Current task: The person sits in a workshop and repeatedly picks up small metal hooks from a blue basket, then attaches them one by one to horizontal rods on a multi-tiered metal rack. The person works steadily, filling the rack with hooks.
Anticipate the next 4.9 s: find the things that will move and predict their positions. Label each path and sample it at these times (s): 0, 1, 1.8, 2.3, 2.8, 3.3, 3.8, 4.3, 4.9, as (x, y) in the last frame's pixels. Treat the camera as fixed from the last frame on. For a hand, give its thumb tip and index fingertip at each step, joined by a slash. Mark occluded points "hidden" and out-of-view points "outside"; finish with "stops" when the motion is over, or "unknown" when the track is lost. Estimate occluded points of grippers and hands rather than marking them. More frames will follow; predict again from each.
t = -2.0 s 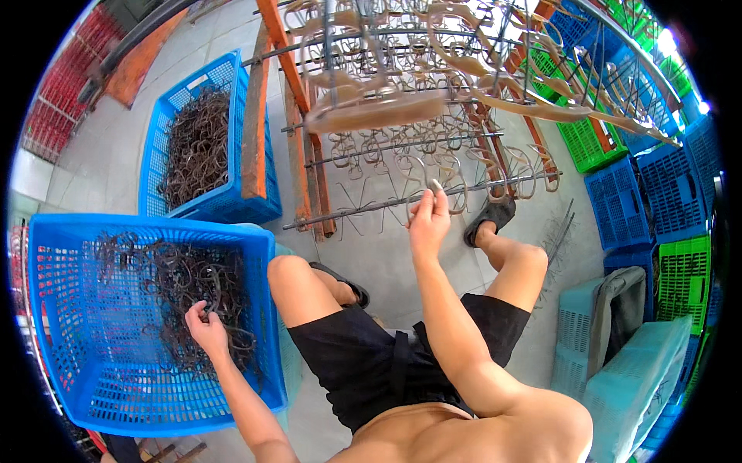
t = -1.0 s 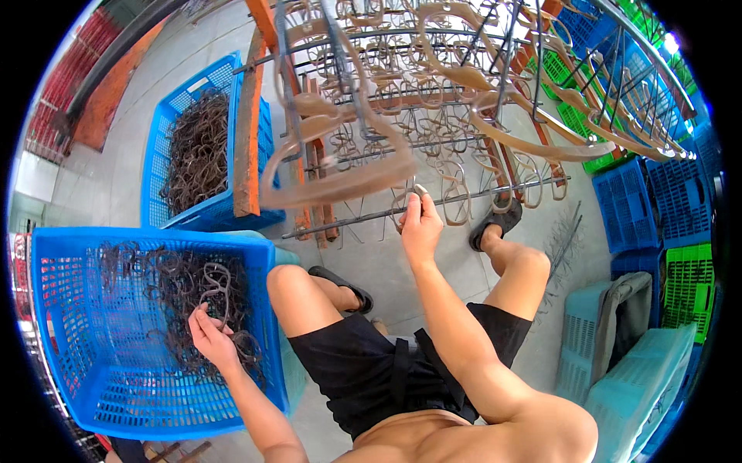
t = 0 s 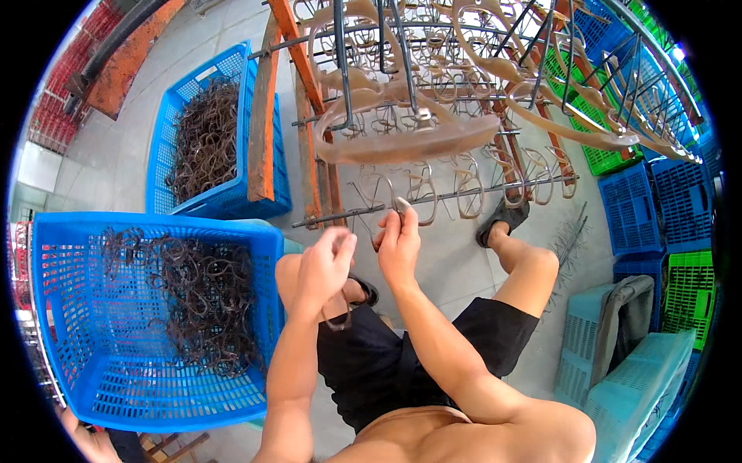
brown eyeglass frame: (380, 211) (360, 221) (385, 215) stops
brown eyeglass frame: (337, 308) (340, 246) (311, 308) (382, 299) (593, 196) (538, 172) (535, 169) (517, 174) (547, 158)
left hand: (353, 237)/(349, 233) (346, 207)/(351, 215) (278, 308)/(296, 305) (414, 368)/(432, 356) (236, 265)/(226, 262) (202, 282)/(202, 282) (218, 276)/(220, 275) (218, 271)/(224, 271) (219, 270)/(224, 268)
right hand: (391, 214)/(389, 215) (366, 201)/(366, 201) (383, 270)/(382, 275) (395, 311)/(390, 316) (594, 202)/(591, 201) (556, 176)/(554, 174) (549, 173)/(542, 174) (531, 181)/(529, 177) (560, 168)/(559, 163)

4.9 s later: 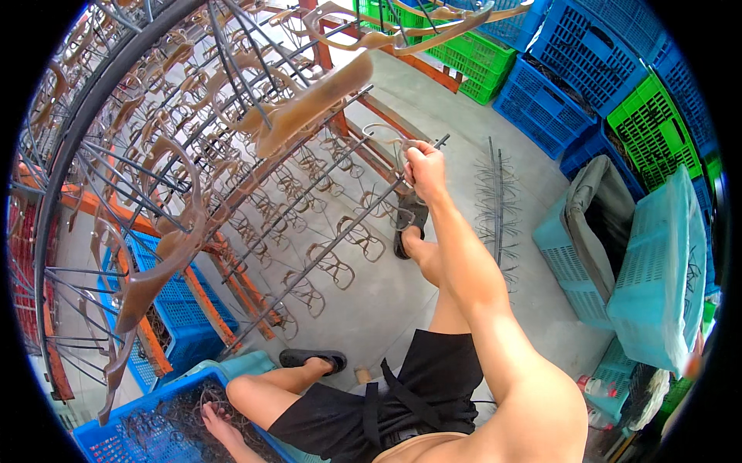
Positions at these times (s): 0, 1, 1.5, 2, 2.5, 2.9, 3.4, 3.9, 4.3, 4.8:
brown eyeglass frame: (391, 150) (398, 162) (397, 161) (385, 170) (392, 171) stops
brown eyeglass frame: hidden hidden hidden (201, 408) (227, 392) (286, 317) (350, 308) (362, 193) (360, 192) (357, 201)
brown eyeglass frame: hidden hidden hidden (215, 420) (265, 412) (309, 353) (331, 369) (343, 369) (340, 370) (339, 375)
brown eyeglass frame: hidden hidden hidden (204, 420) (237, 408) (287, 350) (308, 348) (323, 345) (316, 345) (313, 350)
left hand: (204, 406)/(208, 403) (207, 405)/(212, 402) (209, 405)/(213, 402) (182, 425)/(187, 414) (217, 419)/(227, 408) (257, 356)/(277, 342) (278, 336)/(307, 337) (332, 351)/(327, 340) (324, 352)/(322, 348) (323, 355)/(322, 352)
right hand: (408, 151)/(404, 147) (417, 150)/(414, 154) (418, 151)/(415, 157) (400, 162)/(397, 168) (403, 160)/(402, 164) (357, 252)/(358, 233) (343, 305)/(346, 301) (379, 181)/(372, 190) (378, 180)/(372, 190) (363, 196)/(361, 195)

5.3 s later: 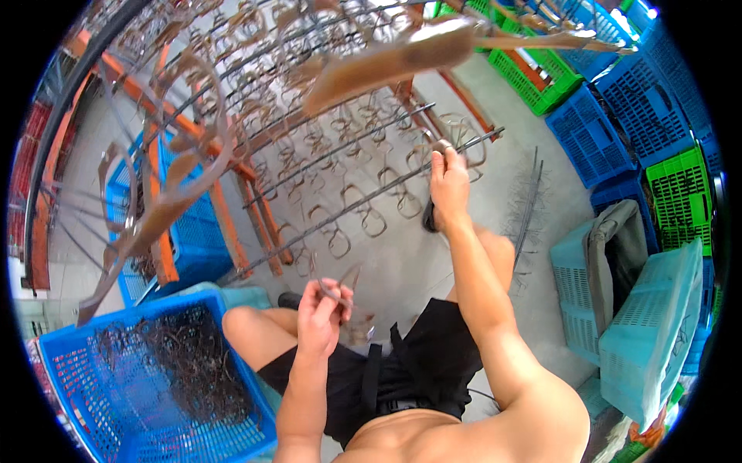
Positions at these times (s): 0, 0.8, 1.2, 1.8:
brown eyeglass frame: (352, 315) (356, 314) (423, 194) (393, 179)
brown eyeglass frame: (330, 287) (301, 328) (299, 296) (313, 298)
left hand: (333, 291)/(331, 286) (287, 307)/(303, 302) (300, 306)/(299, 298) (321, 316)/(318, 305)
right hand: (436, 154)/(444, 144) (346, 293)/(339, 315) (429, 184)/(418, 195) (404, 168)/(394, 171)

